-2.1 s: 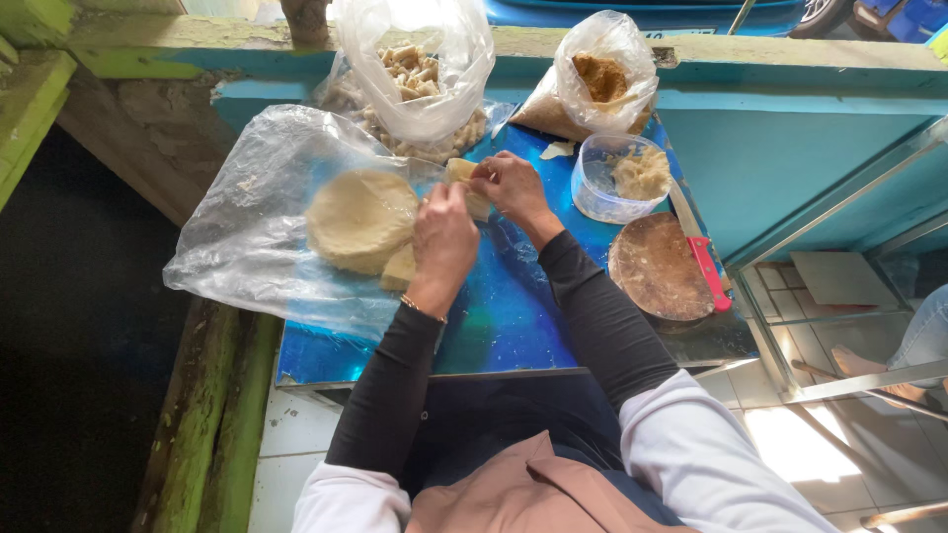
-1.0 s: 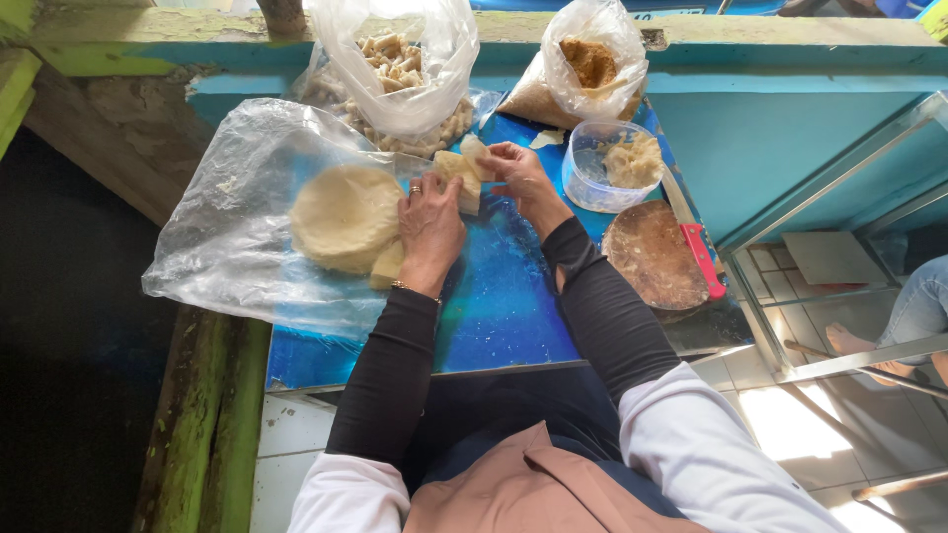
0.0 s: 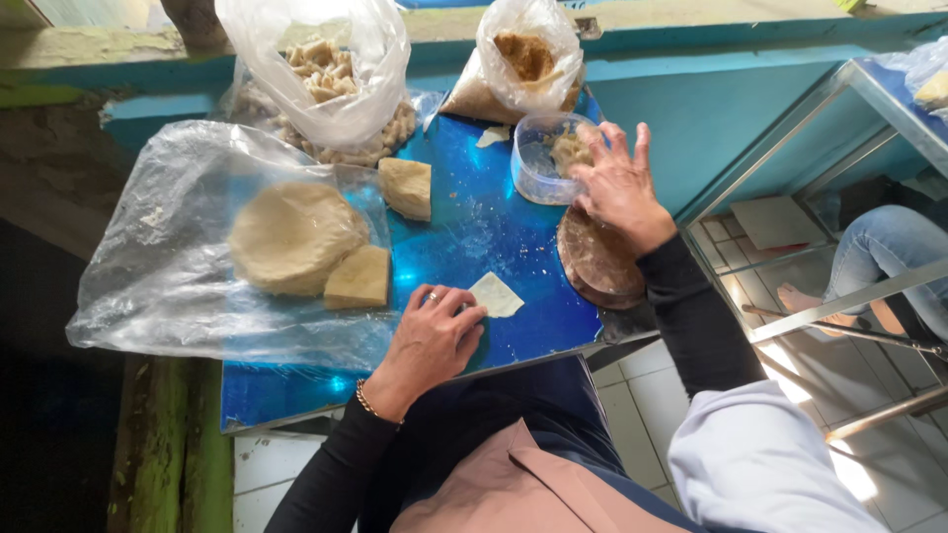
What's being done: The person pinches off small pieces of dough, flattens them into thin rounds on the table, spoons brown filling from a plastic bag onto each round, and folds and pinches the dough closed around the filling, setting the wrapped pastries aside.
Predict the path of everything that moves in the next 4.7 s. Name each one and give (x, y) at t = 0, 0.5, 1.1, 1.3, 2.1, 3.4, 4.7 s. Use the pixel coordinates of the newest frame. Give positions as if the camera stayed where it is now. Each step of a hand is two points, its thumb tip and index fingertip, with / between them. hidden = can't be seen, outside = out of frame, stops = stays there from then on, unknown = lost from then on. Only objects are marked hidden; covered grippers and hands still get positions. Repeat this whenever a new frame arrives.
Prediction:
small white plastic spoon: hidden hidden hidden hidden hidden (549, 70) (510, 287)
left hand: (477, 330)/(481, 315) (480, 334)/(481, 316) (480, 334)/(481, 316) (480, 335)/(481, 317) (483, 338)/(483, 320) (490, 347)/(487, 328) (478, 321)/(493, 288)
right hand: (576, 206)/(568, 179) (614, 194)/(601, 164) (602, 183)/(604, 163) (601, 184)/(609, 170) (533, 289)/(492, 277) (563, 59)/(559, 64) (528, 286)/(518, 277)

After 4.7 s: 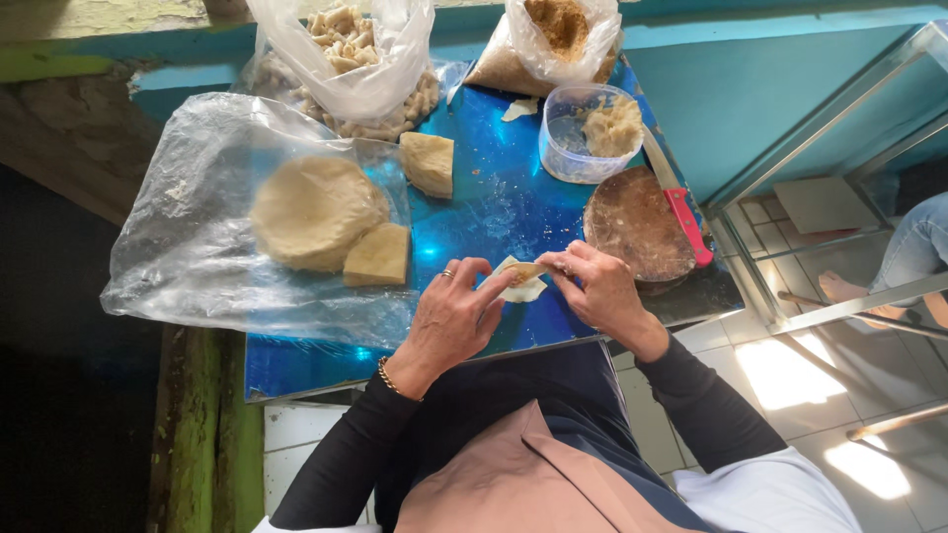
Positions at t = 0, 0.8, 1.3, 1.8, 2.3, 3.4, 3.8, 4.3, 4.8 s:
small white plastic spoon: (532, 269) (534, 270) (585, 124) hidden hidden hidden hidden hidden hidden
left hand: (497, 304)/(514, 271) (501, 307)/(517, 282) (496, 300)/(499, 282) (482, 289)/(475, 284) (492, 285)/(482, 283) (502, 287)/(503, 284) (502, 273)/(500, 270) (506, 278)/(502, 278) (507, 275)/(502, 267)
right hand: (550, 269)/(540, 260) (560, 275)/(548, 257) (613, 126)/(608, 119) (557, 62)/(555, 55) (539, 289)/(543, 282) (518, 295)/(515, 280) (517, 280)/(521, 271) (515, 276)/(520, 270) (517, 270)/(522, 267)

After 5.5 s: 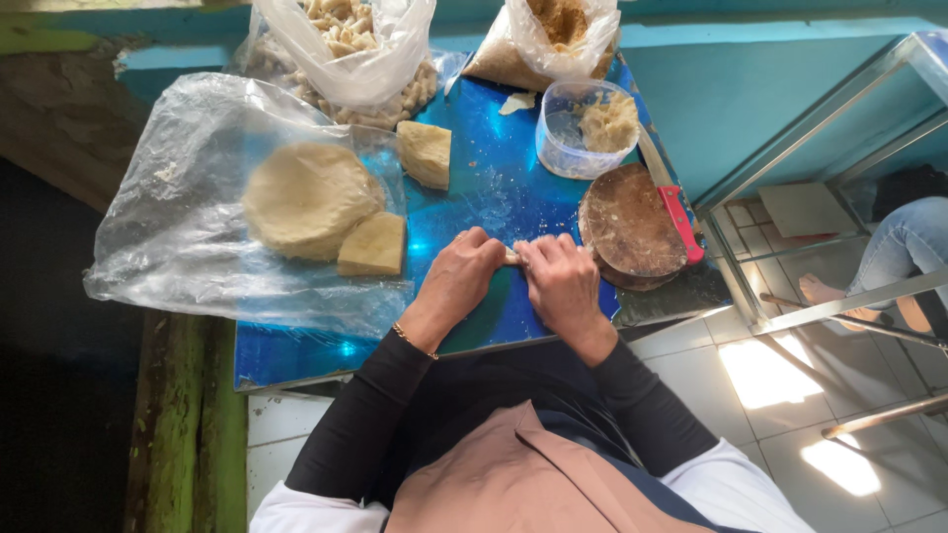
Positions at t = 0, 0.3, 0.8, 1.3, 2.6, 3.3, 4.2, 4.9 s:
thin triangular pastry wrapper: (511, 256) (512, 248) (638, 119) hidden hidden hidden hidden hidden
thin triangular pastry wrapper: hidden hidden hidden hidden (486, 141) (509, 261) stops
left hand: (500, 260)/(499, 259) (501, 255)/(497, 248) (486, 219)/(496, 244) (500, 235)/(492, 250) (430, 183)/(435, 154) (488, 278)/(483, 273) (488, 277)/(483, 271) (486, 276)/(476, 275)
right hand: (522, 266)/(517, 249) (530, 267)/(513, 242) (622, 137)/(619, 139) (478, 58)/(466, 14) (491, 122)/(487, 125) (562, 250)/(541, 235) (617, 168)/(620, 155) (646, 146)/(625, 137)

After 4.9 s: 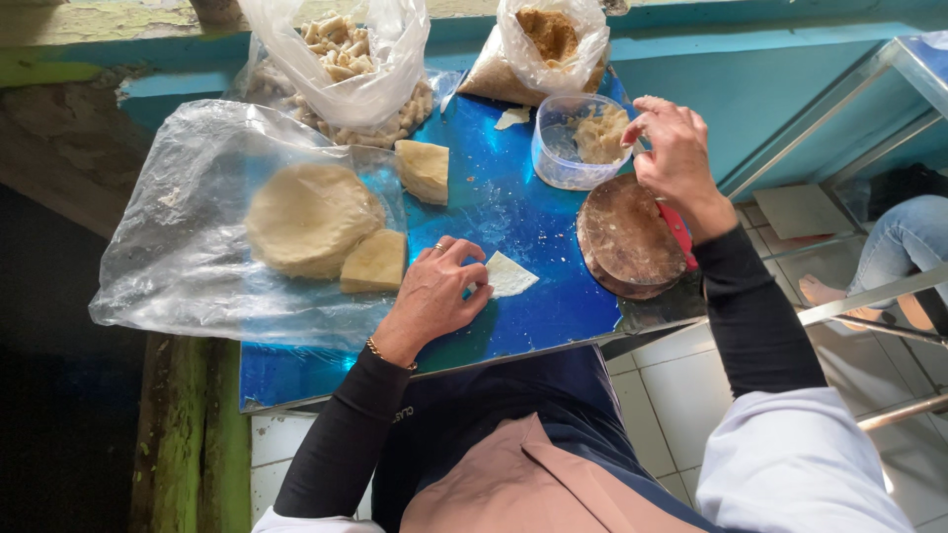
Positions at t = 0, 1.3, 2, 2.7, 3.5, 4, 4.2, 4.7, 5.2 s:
small white plastic spoon: hidden hidden (578, 43) (566, 113) (523, 258) (523, 260) (522, 260) (546, 214) hidden
left hand: (488, 289)/(477, 288) (477, 286)/(475, 285) (484, 289)/(478, 289) (473, 266)/(477, 254) (489, 295)/(508, 270) (489, 292)/(503, 276) (486, 295)/(502, 279) (482, 291)/(489, 281) (479, 280)/(480, 272)
right hand: (640, 156)/(619, 148) (600, 64)/(592, 50) (600, 20)/(595, 26) (603, 98)/(595, 104) (544, 245)/(535, 239) (548, 251)/(536, 242) (550, 252)/(538, 241) (583, 197)/(570, 201) (569, 41)/(566, 28)

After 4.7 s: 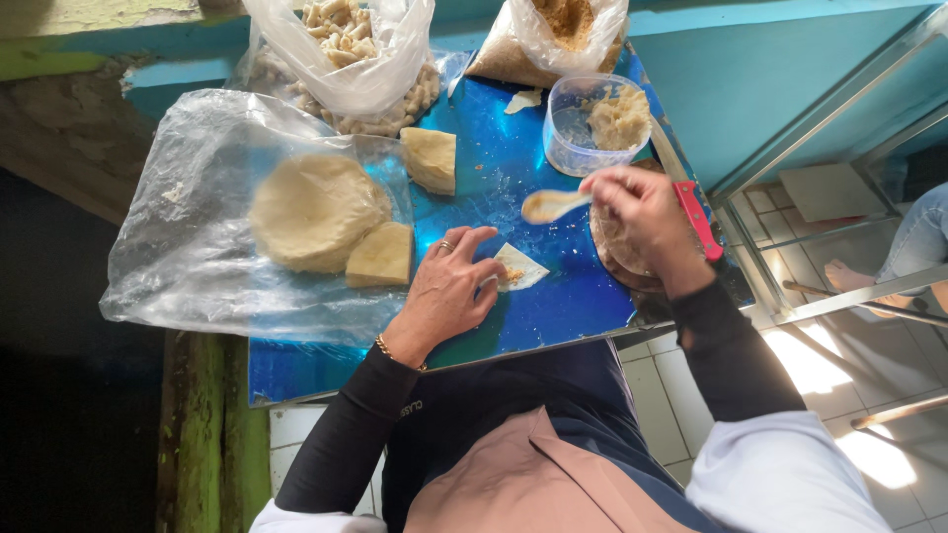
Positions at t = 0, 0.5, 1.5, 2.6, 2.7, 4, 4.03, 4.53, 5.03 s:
thin triangular pastry wrapper: (518, 269) (513, 269) (510, 268) (512, 259) (513, 259) (505, 251) stops
left hand: (490, 285)/(497, 275) (487, 274)/(488, 266) (488, 278)/(479, 262) (506, 283)/(507, 267) (506, 276)/(509, 260) (504, 253)/(496, 251) (503, 255)/(497, 254) (498, 247)/(495, 248) (498, 247)/(494, 239)
right hand: (597, 186)/(582, 190) (584, 16)/(580, 2) (530, 270)/(535, 254) (513, 283)/(514, 274) (518, 278)/(519, 272) (513, 263)/(517, 256) (512, 261)/(516, 254) (512, 257)/(517, 252) (512, 255)/(509, 244)

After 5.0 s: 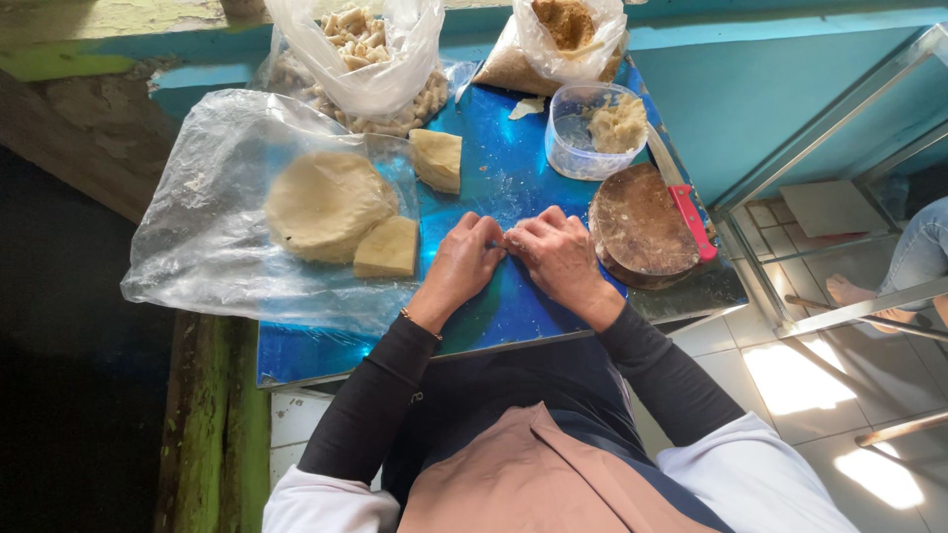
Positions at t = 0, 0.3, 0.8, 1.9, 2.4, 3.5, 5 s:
thin triangular pastry wrapper: hidden hidden hidden (515, 155) (511, 252) (518, 256) (519, 258)
left hand: (500, 244)/(496, 237) (502, 224)/(499, 234) (493, 213)/(494, 241) (450, 190)/(451, 171) (490, 268)/(492, 264) (497, 288)/(498, 282) (500, 296)/(512, 280)
right hand: (513, 251)/(510, 240) (504, 242)/(509, 227) outside (523, 140)/(520, 142) (542, 277)/(525, 262) (657, 150)/(644, 148) (537, 245)/(510, 239)

